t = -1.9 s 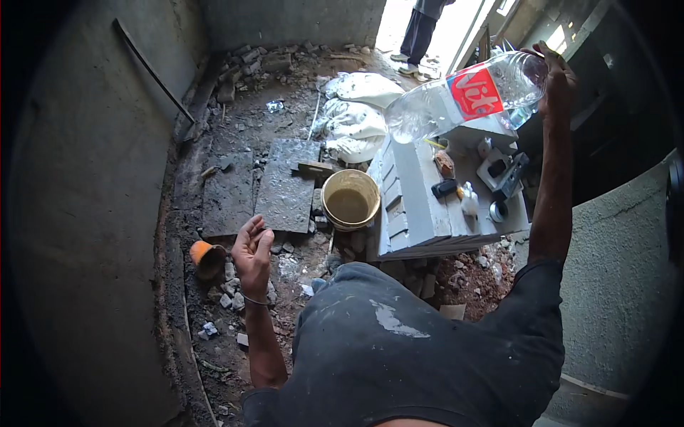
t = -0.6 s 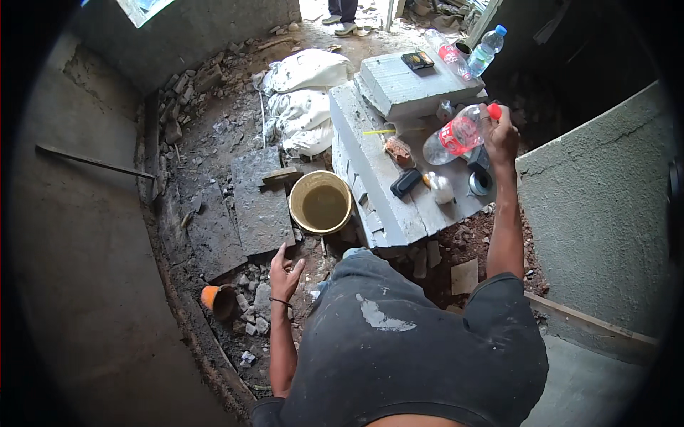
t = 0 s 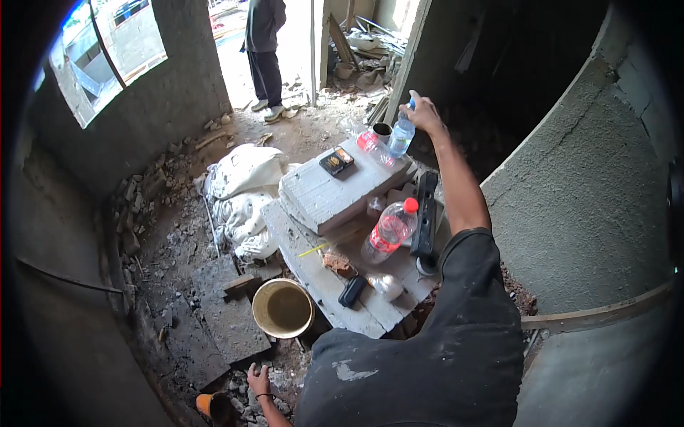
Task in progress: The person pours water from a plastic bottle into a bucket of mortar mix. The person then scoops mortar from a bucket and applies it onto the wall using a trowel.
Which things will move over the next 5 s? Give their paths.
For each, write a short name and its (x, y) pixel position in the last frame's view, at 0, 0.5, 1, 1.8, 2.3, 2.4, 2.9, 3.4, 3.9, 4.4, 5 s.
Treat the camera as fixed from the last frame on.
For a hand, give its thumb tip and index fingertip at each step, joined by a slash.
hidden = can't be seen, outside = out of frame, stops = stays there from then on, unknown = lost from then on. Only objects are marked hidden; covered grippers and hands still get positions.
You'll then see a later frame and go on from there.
clear bluish plastic water bottle with blue neck: (402, 132) (400, 116) (206, 342) (247, 424) outside outside (236, 388) (244, 380) (243, 373) (239, 376) (241, 383)
blue bottle cap: (413, 104) (402, 88) (159, 356) outside (237, 398) (229, 395) hidden hidden hidden hidden hidden
left hand: (264, 364)/(254, 360) (261, 354)/(250, 349) (239, 336)/(169, 344) (264, 415)/(219, 415) (243, 420)/outside (239, 415)/(191, 424) (263, 381)/(191, 380) (269, 371)/(196, 373) (275, 372)/(202, 370) (265, 389)/(208, 389) (267, 392)/(209, 397)
right hand: (401, 102)/(412, 91) (398, 85)/(407, 82) (180, 345)/(177, 316) outside (245, 411)/(226, 403) (268, 417)/(227, 404) (267, 394)/(231, 373) (264, 388)/(226, 370) (253, 382)/(222, 363) (250, 381)/(214, 362) (246, 382)/(210, 368)

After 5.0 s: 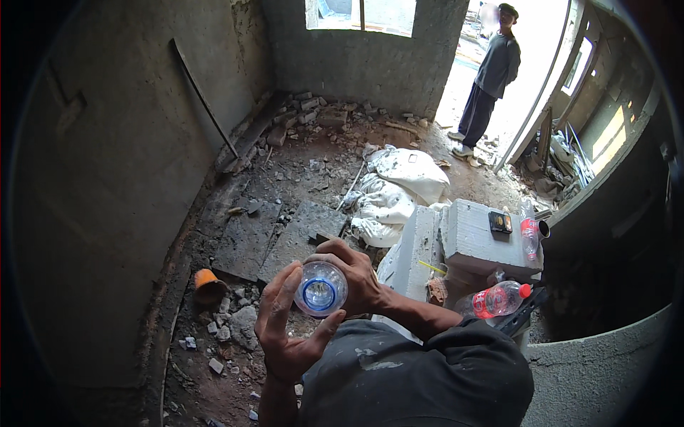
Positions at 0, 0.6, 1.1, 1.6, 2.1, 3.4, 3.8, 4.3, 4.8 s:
clear bluish plastic water bottle with blue neck: (320, 289) (314, 292) (290, 306) (279, 334) (263, 366) outside (226, 384) (204, 410) (304, 403)
blue bottle cap: hidden hidden hidden hidden (273, 230) (436, 159) outside hidden hidden
left hand: (342, 312)/(298, 268) (335, 314)/(293, 273) (313, 344)/(261, 315) (308, 386)/(220, 350) (362, 385)/outside unknown
right hand: (314, 294)/(310, 256) (309, 295)/(302, 256) (280, 274)/(254, 233) (264, 280)/(221, 238) (226, 289)/(189, 250) (203, 257)/(98, 105) unknown

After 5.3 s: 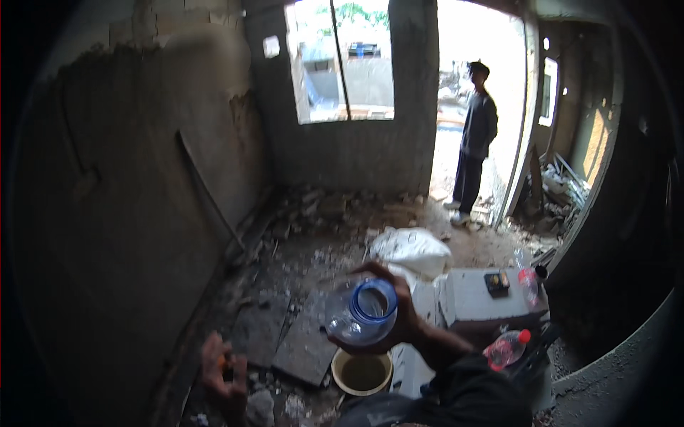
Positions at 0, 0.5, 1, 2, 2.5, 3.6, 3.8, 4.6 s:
clear bluish plastic water bottle with blue neck: (358, 313) (372, 294) (370, 297) (366, 307) (362, 308) (363, 314) (359, 320) (340, 330)
left hand: (246, 360)/(224, 340) (291, 420)/(287, 419) outside outside outside stops
right hand: (335, 334)/(342, 285) (349, 312)/(361, 278) (347, 316)/(362, 283) (348, 322)/(357, 288) (345, 323)/(352, 287) (343, 330)/(352, 293) (340, 325)/(348, 287) (317, 286)/(316, 250)

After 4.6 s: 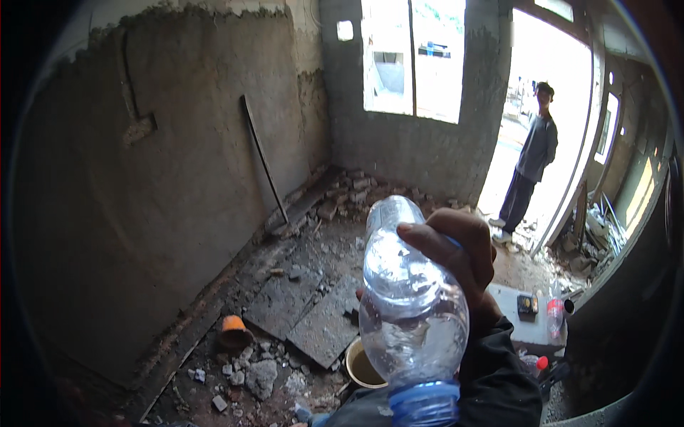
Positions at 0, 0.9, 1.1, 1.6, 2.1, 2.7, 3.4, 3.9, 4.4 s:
clear bluish plastic water bottle with blue neck: (410, 304) (414, 250) (390, 238) (384, 250) (334, 320) (297, 372) (319, 377) (323, 383) (320, 377)
blue bottle cap: (453, 241) hidden hidden hidden hidden (279, 363) (276, 364) (298, 356) (314, 352)
left hand: (306, 419)/(307, 422) (300, 387)/(301, 390) (301, 387)/(302, 389) (297, 383)/(298, 384) (291, 385)/(289, 382) (310, 394)/(265, 368) (327, 414)/(305, 377) (327, 420)/(310, 384) (316, 414)/(299, 381)
right hand: (392, 259)/(411, 220) (361, 205)/(396, 123) (350, 188)/(380, 109) (339, 202)/(371, 111) (312, 350)/(285, 301) (284, 391)/(272, 348) (282, 361)/(269, 352) (303, 362)/(299, 348) (303, 347)/(313, 345)

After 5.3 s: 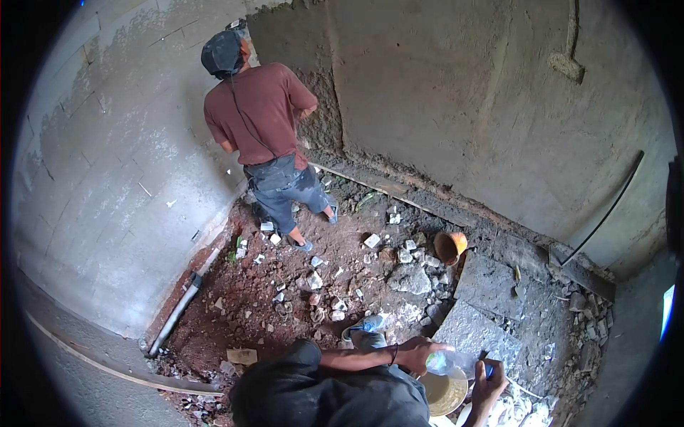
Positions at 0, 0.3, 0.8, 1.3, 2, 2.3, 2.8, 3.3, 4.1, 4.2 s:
clear bluish plastic water bottle with blue neck: (451, 364) (450, 366) outside outside outside outside hidden hidden hidden hidden
blue bottle cap: (487, 369) (479, 373) outside hidden hidden hidden hidden hidden hidden hidden
left hand: (428, 371)/(453, 350) (430, 368)/(452, 336) (372, 342)/(367, 340) (368, 332)/(365, 333) (379, 335)/(380, 331) (383, 332)/(385, 330) (403, 314)/(403, 313) (372, 282)/(371, 282) (462, 314)/(464, 316) (476, 311)/(477, 314)
right hand: (479, 361)/(486, 363) (470, 363)/(482, 365) outside unknown

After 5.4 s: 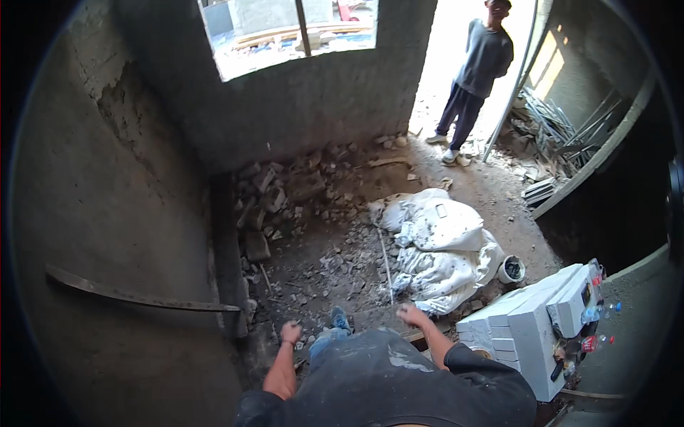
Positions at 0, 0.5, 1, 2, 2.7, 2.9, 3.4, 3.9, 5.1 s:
left hand: (298, 323)/(299, 322) (283, 317)/(286, 314) (259, 228)/(260, 224) (358, 107)/(367, 86) (257, 171)/(269, 176) (259, 171)/(270, 176) (288, 187)/(302, 193) (299, 186)/(313, 194) (308, 186)/(329, 194)
right hand: (396, 310)/(398, 310) (380, 311)/(388, 310) (323, 203)/(327, 204) (325, 231)/(325, 234) (286, 210)/(299, 191) (299, 206)/(306, 189) (313, 242)/(323, 224) (298, 250)/(319, 239) (302, 234)/(320, 231)

